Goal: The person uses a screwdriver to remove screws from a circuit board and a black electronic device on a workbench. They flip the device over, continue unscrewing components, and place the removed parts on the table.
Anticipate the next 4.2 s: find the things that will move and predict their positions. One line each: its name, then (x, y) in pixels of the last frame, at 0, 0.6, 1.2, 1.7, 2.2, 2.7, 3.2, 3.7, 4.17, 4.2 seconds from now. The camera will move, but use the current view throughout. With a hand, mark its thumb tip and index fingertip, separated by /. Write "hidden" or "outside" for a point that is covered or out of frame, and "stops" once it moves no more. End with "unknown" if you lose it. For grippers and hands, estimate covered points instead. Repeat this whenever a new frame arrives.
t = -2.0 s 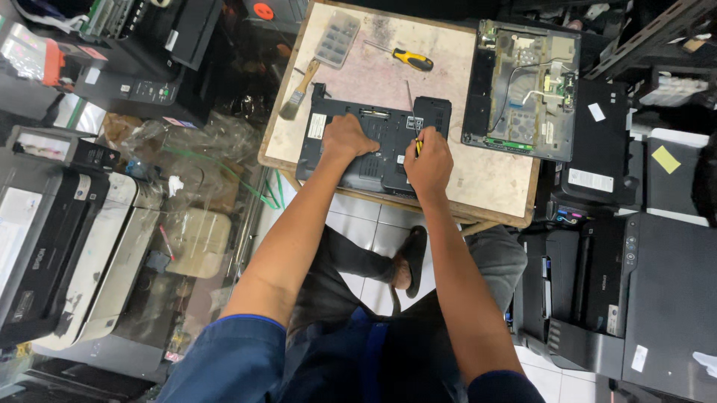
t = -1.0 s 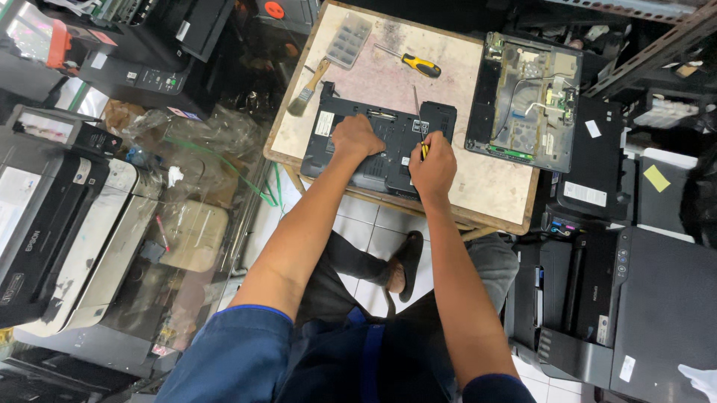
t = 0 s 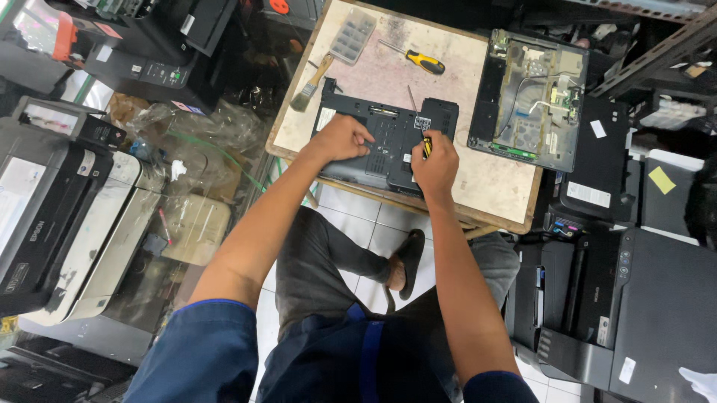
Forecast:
long yellow-handled screwdriver: (425, 138) (425, 137) (426, 137) (418, 129) (440, 160) (443, 164) (438, 156) (415, 122) (382, 98) (382, 99)
left hand: (370, 156)/(378, 146) (376, 155)/(379, 143) (371, 147)/(379, 138) (371, 148)/(379, 142) (376, 155)/(379, 143) (382, 159)/(375, 146) (371, 152)/(373, 145) (365, 144)/(376, 135) (383, 127)/(390, 120) (383, 127)/(388, 121)
right hand: (421, 145)/(424, 135) (422, 145)/(423, 135) (425, 125)/(431, 151) (423, 118)/(424, 142) (456, 155)/(443, 167) (456, 157)/(447, 166) (448, 151)/(440, 162) (408, 116)/(416, 128) (378, 116)/(382, 107) (378, 118)/(381, 106)

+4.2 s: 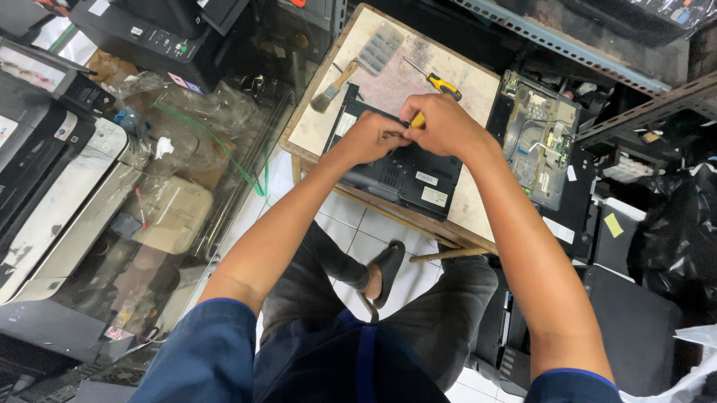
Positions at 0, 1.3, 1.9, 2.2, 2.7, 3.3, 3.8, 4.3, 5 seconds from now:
long yellow-handled screwdriver: (414, 122) (424, 122) (435, 124) (445, 138) (443, 161) (454, 182) (457, 185) (456, 189) (438, 155)
left hand: (409, 148)/(414, 143) (416, 151)/(417, 141) (413, 153)/(413, 138) (381, 166)/(389, 156) (387, 168)/(392, 158) (381, 169)/(384, 161) (400, 135)/(401, 124) (407, 112)/(408, 99) (371, 210)/(384, 173)
right hand: (408, 139)/(412, 128) (408, 133)/(414, 116) (434, 128)/(429, 132) (442, 141)/(439, 143) (444, 163)/(439, 163) (458, 180)/(453, 179) (461, 184)/(460, 181) (457, 188)/(455, 186) (430, 159)/(440, 158)

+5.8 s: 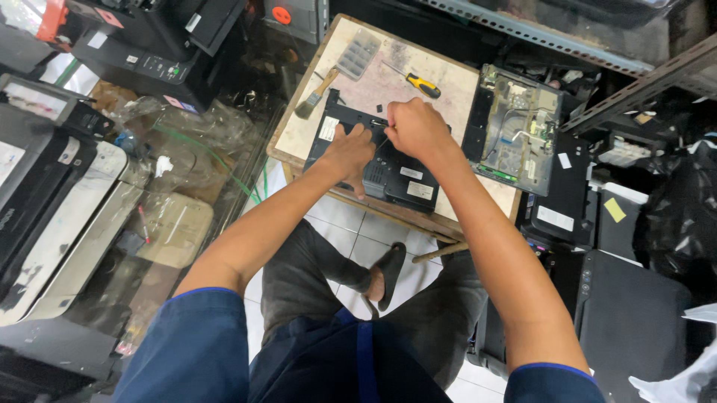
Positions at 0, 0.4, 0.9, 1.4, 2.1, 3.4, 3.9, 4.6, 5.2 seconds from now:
long yellow-handled screwdriver: (389, 137) (388, 131) (525, 119) (524, 218) (541, 207) (516, 219) (468, 251) (455, 179) (444, 173)
black laptop bottom case: (380, 154) (381, 152) (390, 119) (447, 108) (526, 114) (511, 129) stops
left hand: (360, 204)/(367, 165) (369, 195)/(370, 157) (393, 142)/(380, 122) (391, 159)/(428, 112) (432, 138)/(455, 99) (401, 167)/(399, 146) (400, 169)/(398, 146) (403, 170)/(403, 145) (397, 193)/(395, 159)
right hand: (391, 136)/(395, 133) (390, 127)/(393, 126) (531, 108)/(528, 122) (528, 218)/(522, 210) (558, 185)/(563, 185) (531, 197)/(514, 213) (471, 243)/(461, 248) (455, 177)/(453, 191) (425, 183)/(444, 189)

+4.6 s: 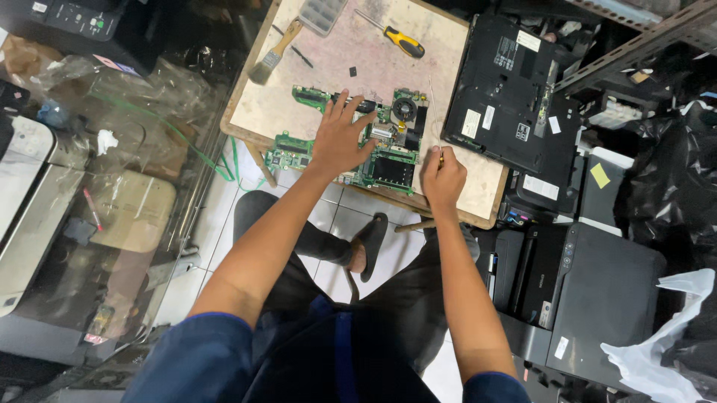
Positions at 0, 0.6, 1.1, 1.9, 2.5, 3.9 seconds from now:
long yellow-handled screwdriver: (440, 153) (428, 147) (429, 150) (425, 147) (428, 149) (433, 159)
left hand: (383, 145)/(382, 115) (375, 173)/(372, 133) (322, 188)/(347, 130) (367, 130)/(325, 91) (372, 121)/(313, 77) (384, 122)/(320, 72)
right hand: (440, 151)/(438, 167) (407, 158)/(428, 164) (412, 154)/(428, 165) (410, 158)/(429, 166) (406, 157)/(432, 163) (428, 155)/(434, 179)

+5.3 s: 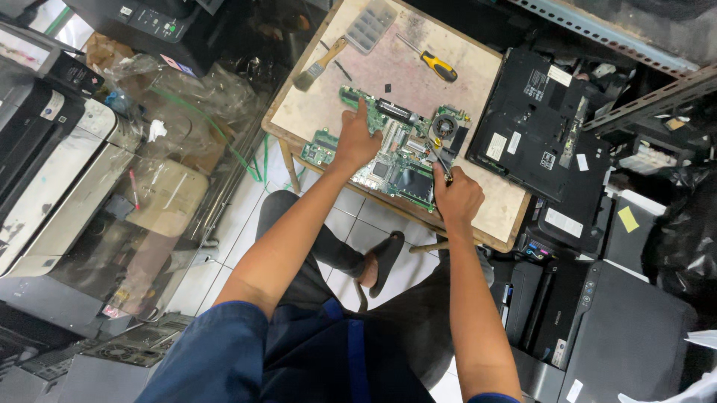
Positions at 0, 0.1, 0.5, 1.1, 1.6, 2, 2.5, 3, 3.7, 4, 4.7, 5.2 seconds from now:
long yellow-handled screwdriver: (445, 169) (446, 169) (446, 168) (445, 169) (447, 172) (447, 172) (449, 169) (454, 171) (456, 170) stops
left hand: (386, 135)/(366, 97) (384, 138)/(369, 100) (378, 141)/(374, 108) (357, 137)/(373, 121) (336, 110)/(347, 98) (325, 101)/(335, 89) (348, 118)/(358, 107) (390, 159)/(396, 136) stops
right hand: (433, 169)/(451, 188) (436, 168)/(451, 188) (439, 167)/(451, 187) (440, 170)/(450, 188) (445, 168)/(451, 190) (446, 169)/(451, 191) (447, 170)/(453, 185) (448, 170)/(454, 183) (453, 171)/(456, 184) (456, 174)/(456, 185) (452, 173)/(453, 185) (458, 173)/(458, 185)

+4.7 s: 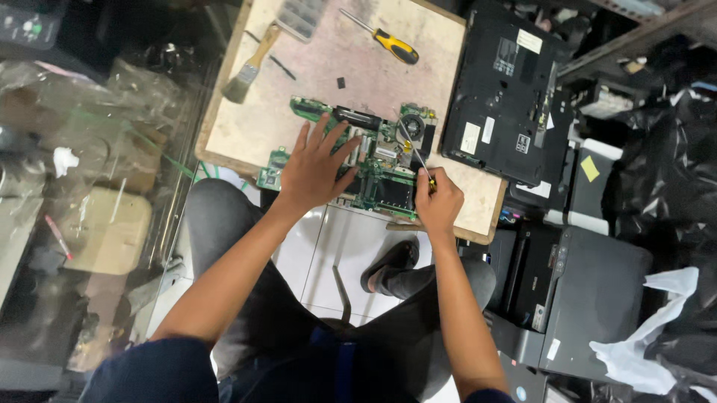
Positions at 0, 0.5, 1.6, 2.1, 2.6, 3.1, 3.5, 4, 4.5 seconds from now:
long yellow-handled screwdriver: (428, 174) (433, 171) (432, 182) (445, 188) (447, 190) (456, 176) (444, 162) (445, 157) (441, 148)
left hand: (359, 174)/(363, 143) (359, 175)/(363, 145) (361, 178)/(363, 147) (363, 192)/(370, 164) (361, 175)/(362, 159) (376, 172)/(391, 164) (377, 172)/(394, 175) (378, 172)/(390, 171) (377, 170)/(390, 164)
right hand: (424, 177)/(426, 188) (430, 175)/(431, 188) (427, 184)/(431, 193) (446, 194)/(442, 198) (441, 202)/(445, 195) (464, 165)/(468, 181) (451, 149)/(457, 169) (456, 142)/(463, 165) (432, 142)/(444, 149)

